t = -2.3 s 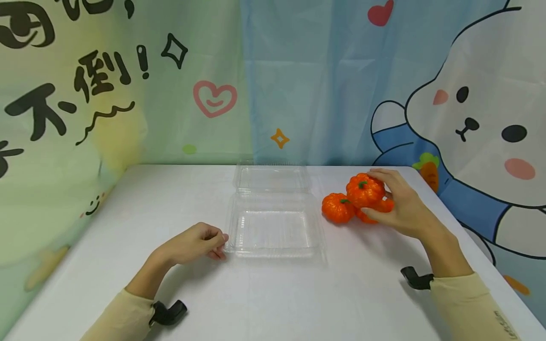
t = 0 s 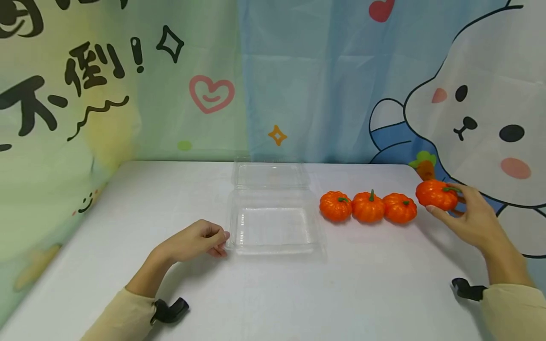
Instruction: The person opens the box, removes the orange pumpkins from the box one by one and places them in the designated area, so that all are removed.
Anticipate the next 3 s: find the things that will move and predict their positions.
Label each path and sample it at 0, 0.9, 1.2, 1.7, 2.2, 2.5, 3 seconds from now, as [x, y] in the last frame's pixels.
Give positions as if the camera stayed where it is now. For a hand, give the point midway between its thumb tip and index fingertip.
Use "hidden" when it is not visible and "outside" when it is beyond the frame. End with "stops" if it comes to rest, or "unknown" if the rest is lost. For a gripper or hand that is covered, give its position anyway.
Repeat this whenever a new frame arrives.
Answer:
small orange pumpkin: [437, 195] [434, 210] [433, 211] [432, 211] [426, 213] stops
right hand: [439, 195] [438, 208] [436, 210] [434, 205] [421, 189] [412, 182] [389, 175]

